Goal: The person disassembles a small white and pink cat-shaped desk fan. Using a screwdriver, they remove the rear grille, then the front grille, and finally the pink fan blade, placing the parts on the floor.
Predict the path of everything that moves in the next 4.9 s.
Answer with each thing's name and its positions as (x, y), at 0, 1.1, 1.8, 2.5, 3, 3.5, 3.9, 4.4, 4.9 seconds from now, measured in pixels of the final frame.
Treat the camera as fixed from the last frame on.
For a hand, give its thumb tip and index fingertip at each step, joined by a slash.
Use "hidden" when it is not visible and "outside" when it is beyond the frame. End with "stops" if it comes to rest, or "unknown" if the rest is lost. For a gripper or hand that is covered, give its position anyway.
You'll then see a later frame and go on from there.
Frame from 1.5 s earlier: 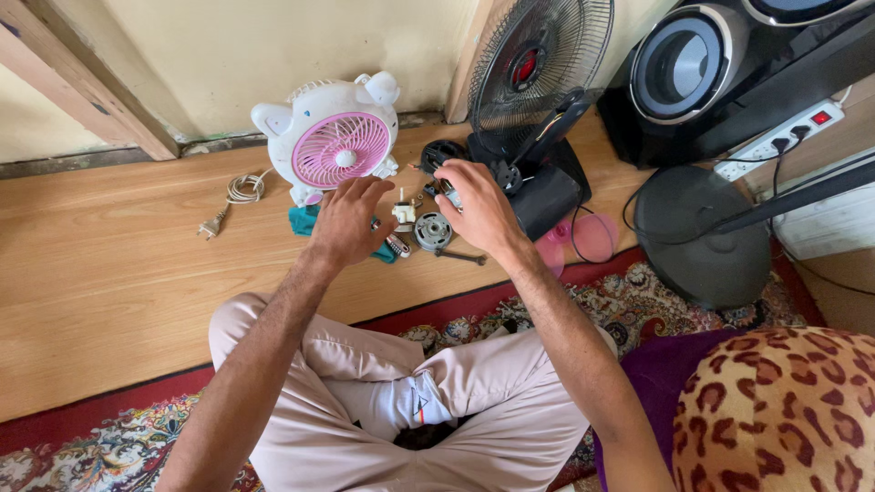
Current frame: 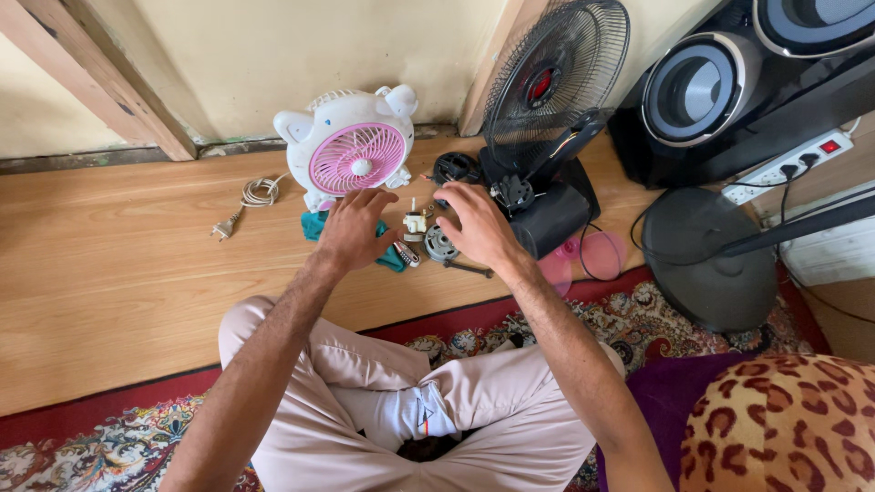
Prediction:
long red-handled screwdriver: hidden (513, 247) (513, 247) (504, 239) (499, 233) (501, 223) (496, 225) (481, 228) (495, 261)
left hand: (397, 232)/(392, 197) (389, 265)/(386, 235) (398, 278)/(389, 236) (396, 286)/(390, 242) (405, 289)/(398, 249) (409, 289)/(402, 249) (404, 300)/(402, 262) (460, 254)/(452, 244) (439, 185)/(441, 191)
right hand: (439, 221)/(439, 194) (442, 264)/(439, 247) (494, 265)/(495, 259) (497, 267)/(500, 246) (492, 271)/(498, 253) (494, 268)/(498, 263) (509, 258)/(508, 257) (482, 232)/(481, 227) (463, 217)/(457, 212)

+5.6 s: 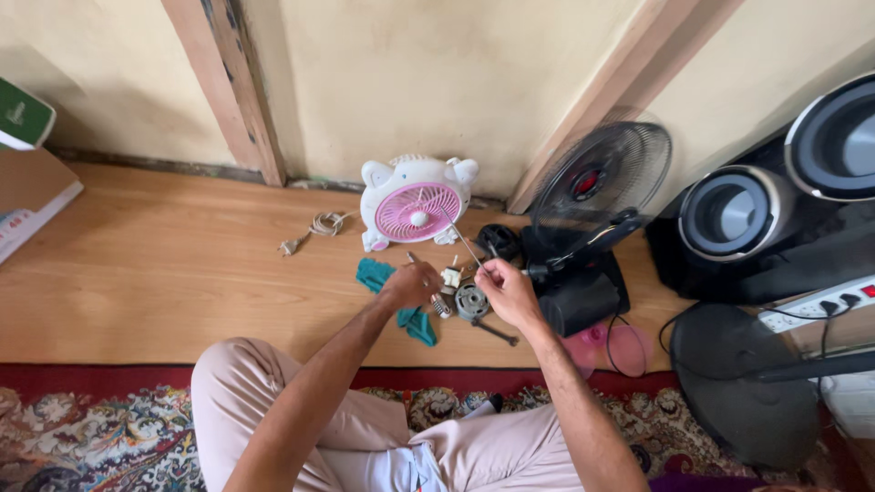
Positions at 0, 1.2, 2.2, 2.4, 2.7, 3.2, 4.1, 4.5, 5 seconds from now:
white and pink cat-shaped desk fan: (416, 202) (399, 201) (386, 193) (374, 184) (363, 186) (353, 201) (349, 241) (338, 250) (325, 255)
long red-handled screwdriver: (473, 254) (414, 174) (395, 177) (382, 189) (368, 204) (343, 216) (433, 253) (414, 284) (417, 282)
left hand: (437, 288)/(436, 281) (403, 296)/(411, 273) (411, 332)/(414, 290) (412, 339)/(418, 301) (407, 305)/(402, 281) (347, 227)/(347, 232) (349, 273)/(336, 268) (320, 285)/(321, 278) (303, 294)/(310, 290)
right hand: (476, 274)/(479, 272) (422, 206)/(429, 172) (407, 201)/(416, 182) (392, 203)/(401, 184) (376, 212)/(388, 197) (363, 234)/(369, 225) (419, 266)/(435, 275) (396, 320)/(423, 310) (418, 303)/(429, 296)

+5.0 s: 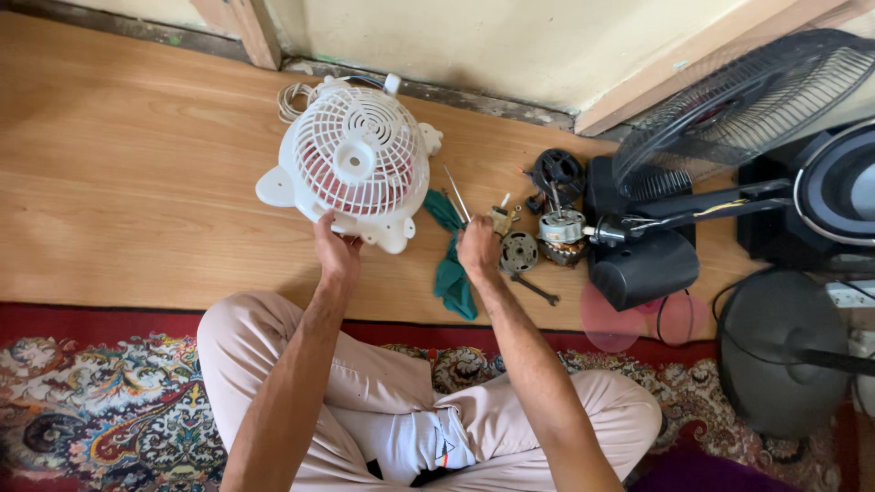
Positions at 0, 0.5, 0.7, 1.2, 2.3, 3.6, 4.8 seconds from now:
white and pink cat-shaped desk fan: (354, 161) (363, 166) (366, 162) (363, 151) (356, 144) (363, 142) (366, 143)
long red-handled screwdriver: (462, 208) (468, 196) (463, 179) (383, 124) (361, 156) (403, 199) (387, 181)
left hand: (327, 211)/(334, 202) (348, 223)/(339, 212) (348, 217)/(346, 214) (353, 212)/(269, 170) (340, 212)/(296, 157) (366, 202)/(363, 188) (363, 214)/(355, 201)
right hand: (459, 231)/(473, 225) (461, 218)/(475, 214) (449, 200)/(469, 207) (367, 157)/(382, 112) (350, 184)/(358, 138) (426, 211)/(419, 198) (371, 167)/(390, 172)

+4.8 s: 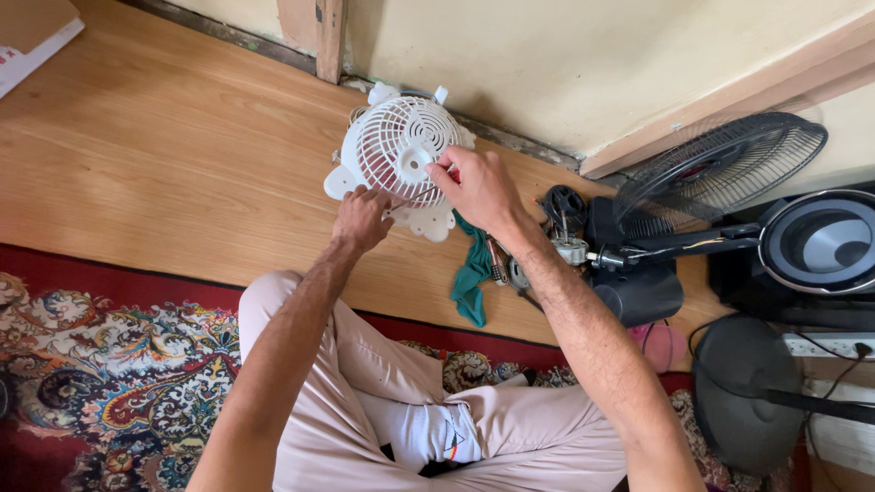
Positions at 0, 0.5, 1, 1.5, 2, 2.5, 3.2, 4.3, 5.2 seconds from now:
long red-handled screwdriver: (427, 189) (409, 202) (399, 208) (395, 212) (389, 211) (390, 214) (386, 215) (388, 201) (385, 184)
left hand: (390, 221)/(385, 208) (376, 227)/(379, 222) (379, 225)/(380, 222) (382, 226)/(382, 223) (382, 225)/(382, 221) (382, 227)/(382, 219) (383, 228)/(384, 218) (395, 217)/(382, 218) (390, 194)/(399, 177)
right hand: (430, 167)/(443, 174) (407, 188)/(417, 190) (399, 193)/(413, 198) (394, 194)/(408, 197) (385, 202)/(401, 198) (387, 212)/(410, 217) (405, 219)/(391, 209) (383, 192)/(411, 186) (386, 193)/(411, 172)

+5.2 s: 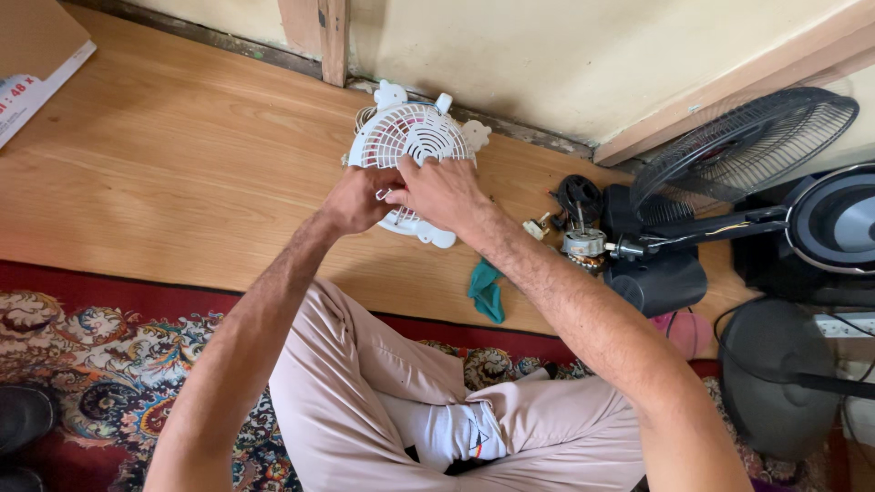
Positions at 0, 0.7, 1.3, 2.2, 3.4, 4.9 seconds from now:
left hand: (397, 199)/(405, 181) (411, 204)/(411, 187) (401, 205)/(412, 187) (408, 212)/(413, 208) (418, 210)/(418, 196) (416, 211)/(412, 198)
right hand: (392, 198)/(417, 175) (412, 190)/(403, 171) (392, 192)/(413, 160) (414, 202)/(397, 179) (424, 199)/(413, 189) (392, 198)/(424, 181)

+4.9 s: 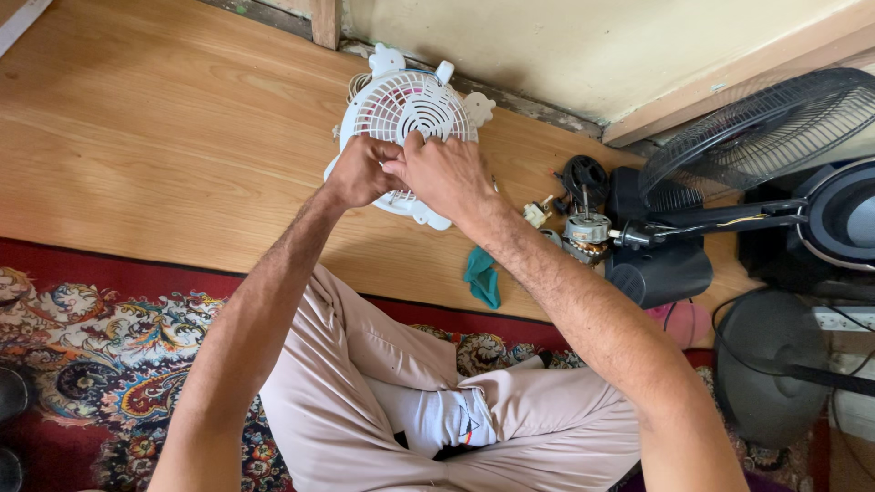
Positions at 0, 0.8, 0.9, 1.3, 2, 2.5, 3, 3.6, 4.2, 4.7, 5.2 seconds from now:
long red-handled screwdriver: (391, 167) (393, 171) (393, 171) (393, 173) (394, 162) (386, 151) (382, 159) (380, 175) (372, 169) (416, 132) (448, 92)
left hand: (413, 186)/(410, 172) (409, 191)/(417, 176) (416, 188)/(416, 179) (421, 195)/(410, 174) (408, 184)/(404, 179) (386, 158)/(382, 152) (380, 169)/(378, 164) (379, 182)/(379, 175) (375, 177)/(374, 171) (430, 144)/(428, 131) (467, 108)/(457, 90)
right hand: (388, 171)/(423, 154) (400, 195)/(407, 157) (398, 182)/(428, 152) (425, 187)/(412, 173) (431, 179)/(425, 165) (409, 214)/(390, 194) (404, 205)/(395, 197) (405, 206)/(403, 204) (417, 218)/(418, 206) (512, 173)/(515, 172) (500, 149)/(500, 148)

